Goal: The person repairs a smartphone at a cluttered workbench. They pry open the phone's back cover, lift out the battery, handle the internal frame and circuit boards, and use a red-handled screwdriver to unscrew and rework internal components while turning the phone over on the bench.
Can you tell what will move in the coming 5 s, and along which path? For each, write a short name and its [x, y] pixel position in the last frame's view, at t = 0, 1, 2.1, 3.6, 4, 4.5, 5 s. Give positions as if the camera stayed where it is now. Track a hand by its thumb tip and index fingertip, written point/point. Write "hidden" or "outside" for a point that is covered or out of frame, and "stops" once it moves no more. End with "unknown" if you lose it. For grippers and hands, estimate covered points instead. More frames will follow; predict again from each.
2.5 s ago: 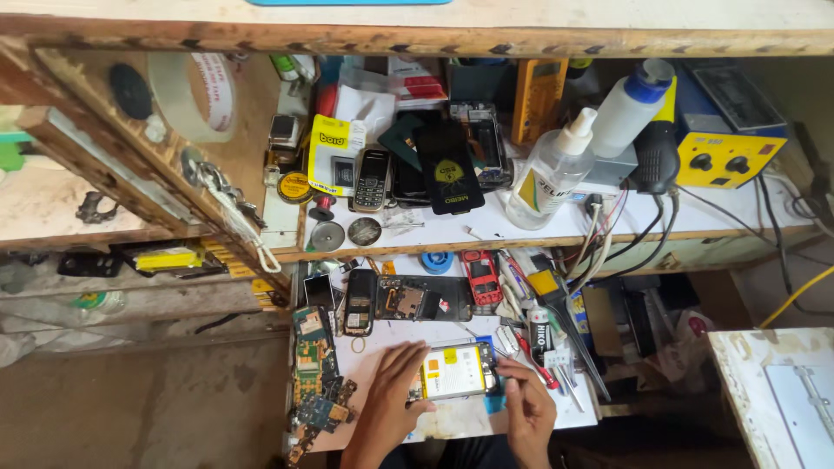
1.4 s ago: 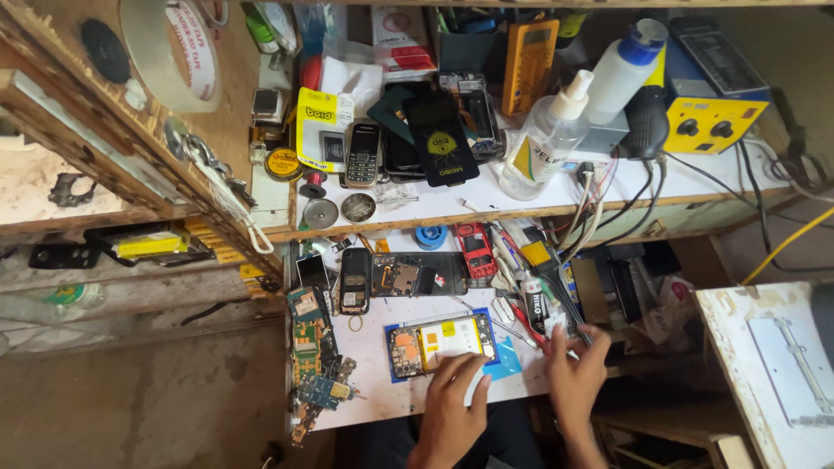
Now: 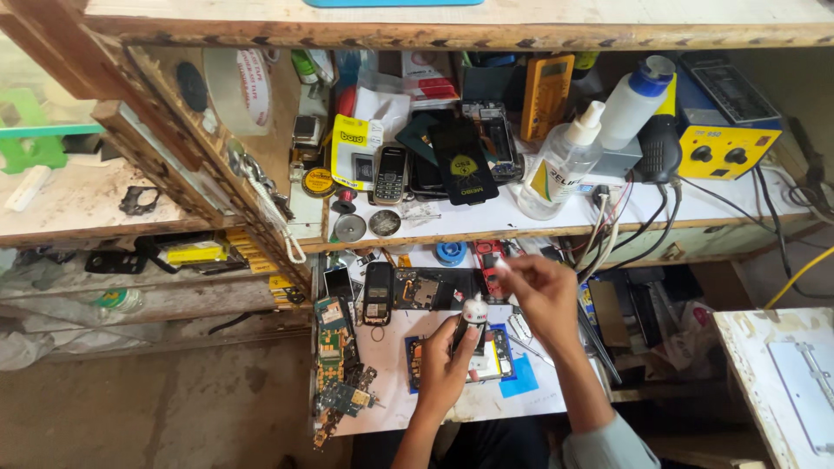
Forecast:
black glue tube: [469, 328] [480, 363] [478, 369] [464, 388] [473, 396] [482, 389] [547, 264]
small white glue cap: [502, 264] [518, 333] [521, 344] hidden hidden hidden hidden
left hand: [476, 329]/[483, 320] [488, 370]/[490, 354] [487, 375]/[493, 359] [473, 393]/[475, 367] [474, 400]/[473, 372] [485, 397]/[481, 372] [426, 372]/[417, 362]
right hand: [501, 273]/[501, 266] [524, 330]/[512, 325] [506, 349]/[502, 344] [530, 404]/[514, 393] [504, 390]/[530, 409] [508, 383]/[532, 394] [580, 284]/[558, 305]

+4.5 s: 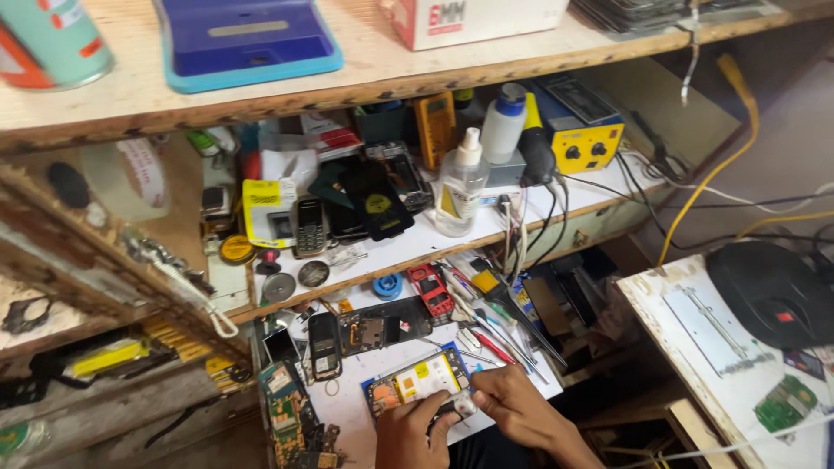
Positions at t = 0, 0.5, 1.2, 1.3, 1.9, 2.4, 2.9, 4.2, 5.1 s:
black glue tube: [451, 410] [479, 276] [469, 269] stops
left hand: [455, 417]/[446, 395] [394, 412]/[383, 406] [403, 411]/[393, 416] [417, 411]/[399, 388] [423, 407]/[406, 375] [422, 411]/[404, 375] [421, 412]/[403, 377] [422, 414]/[404, 378] [411, 410]/[370, 375]
right hand: [472, 396]/[496, 399] [511, 286]/[498, 310] [473, 378]/[469, 361] [462, 396]/[454, 372] [446, 404]/[440, 376] [452, 400]/[439, 376] [452, 401]/[439, 375] [454, 403]/[441, 377] [460, 399]/[473, 366]

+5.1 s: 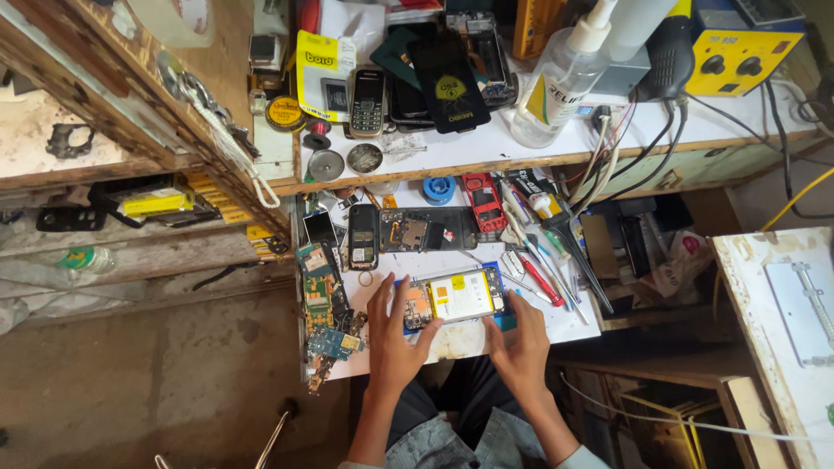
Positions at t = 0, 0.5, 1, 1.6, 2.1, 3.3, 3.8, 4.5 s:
left hand: [439, 321]/[404, 278] [436, 318]/[416, 286] [446, 325]/[438, 293] [444, 325]/[432, 291] [447, 328]/[425, 285] [447, 328]/[427, 287] [446, 329]/[407, 276] [399, 311]/[387, 278]
right hand: [489, 321]/[511, 293] [488, 323]/[481, 296] [488, 323]/[481, 296] [487, 322]/[481, 298] [487, 324]/[481, 299] [491, 323]/[490, 299] [482, 324]/[492, 289] [461, 332]/[442, 292]

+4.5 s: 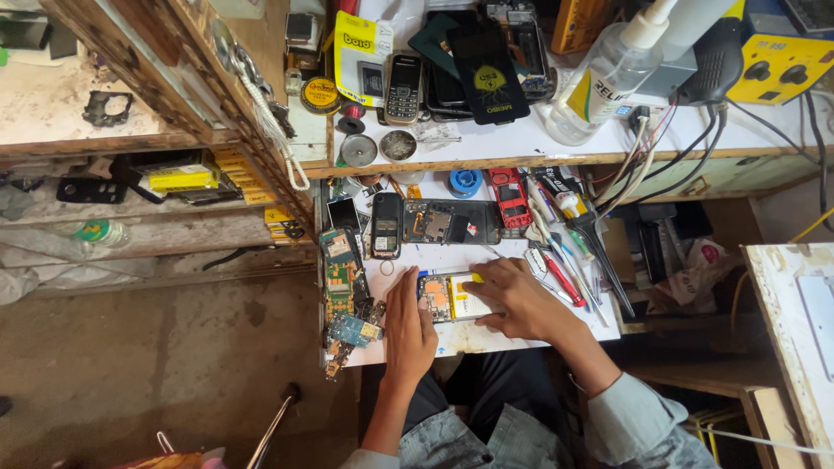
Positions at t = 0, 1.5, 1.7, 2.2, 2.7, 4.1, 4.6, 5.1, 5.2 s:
opened smartphone with exposed battery: [465, 296] [521, 284] [519, 278] [474, 292] [470, 295] [464, 303] [459, 303] stops
left hand: [422, 302]/[412, 269] [426, 299]/[415, 273] [428, 298]/[417, 273] [418, 299]/[409, 271] [427, 298]/[415, 273] [461, 301]/[449, 281] [447, 297]/[451, 283] stops
right hand: [483, 327]/[466, 286] [560, 283]/[500, 275] [553, 284]/[504, 270] [485, 326]/[475, 288] [486, 329]/[471, 293] [497, 356]/[505, 292] [501, 343]/[521, 269] [522, 323]/[531, 279] [533, 315]/[537, 287]

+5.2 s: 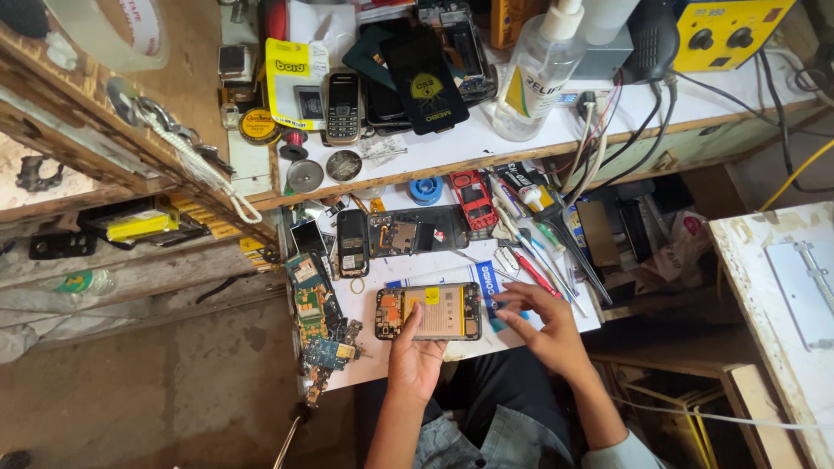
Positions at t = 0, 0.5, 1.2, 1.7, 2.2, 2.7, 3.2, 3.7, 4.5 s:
white charging cable: [590, 162] [590, 162] [599, 162] [601, 165] [603, 215] [605, 232] [605, 244] [620, 317] [596, 333]
right hand: [503, 315]/[505, 286] [511, 317]/[501, 304] [581, 197]/[591, 183] [583, 189]/[594, 189] [571, 218]/[570, 223] [574, 236]/[575, 243] [587, 248]/[580, 255] [603, 322]/[601, 318] [591, 454]/[595, 447]

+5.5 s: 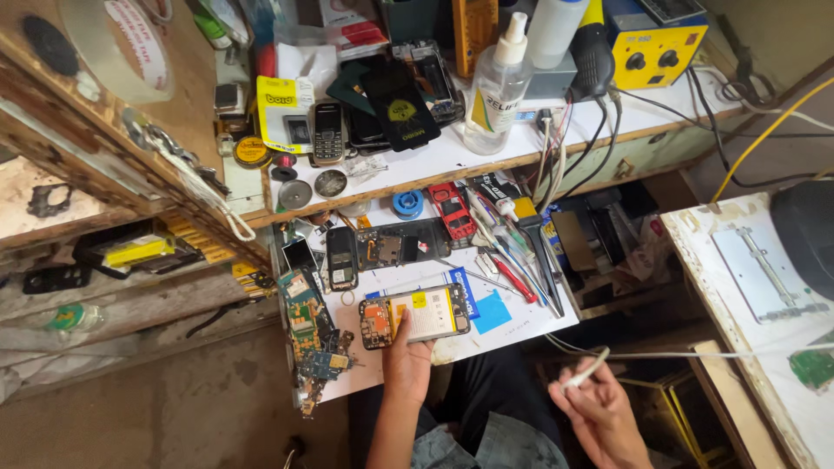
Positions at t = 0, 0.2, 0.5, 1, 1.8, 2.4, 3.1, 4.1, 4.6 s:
opened smartphone with exposed battery: [414, 317] [414, 317] [415, 316] [432, 327] [430, 328] [431, 329] [430, 329] [435, 335] [441, 336]
white charging cable: [593, 365] [570, 357] [550, 343] [546, 330] [543, 327] [544, 328] [551, 323] stops
left hand: [405, 315]/[403, 295] [405, 315]/[404, 295] [405, 315]/[405, 295] [419, 324]/[425, 309] [418, 324]/[421, 309] [422, 326]/[420, 308] [422, 328]/[418, 306] [430, 335]/[420, 313] [440, 337]/[429, 315]
right hand: [569, 388]/[579, 361] [559, 362]/[560, 346] [538, 349]/[535, 334] [504, 329]/[501, 318] [507, 329]/[503, 319] [504, 331]/[502, 320] [512, 320]/[514, 327] [514, 317]/[520, 333] [515, 312]/[520, 329]

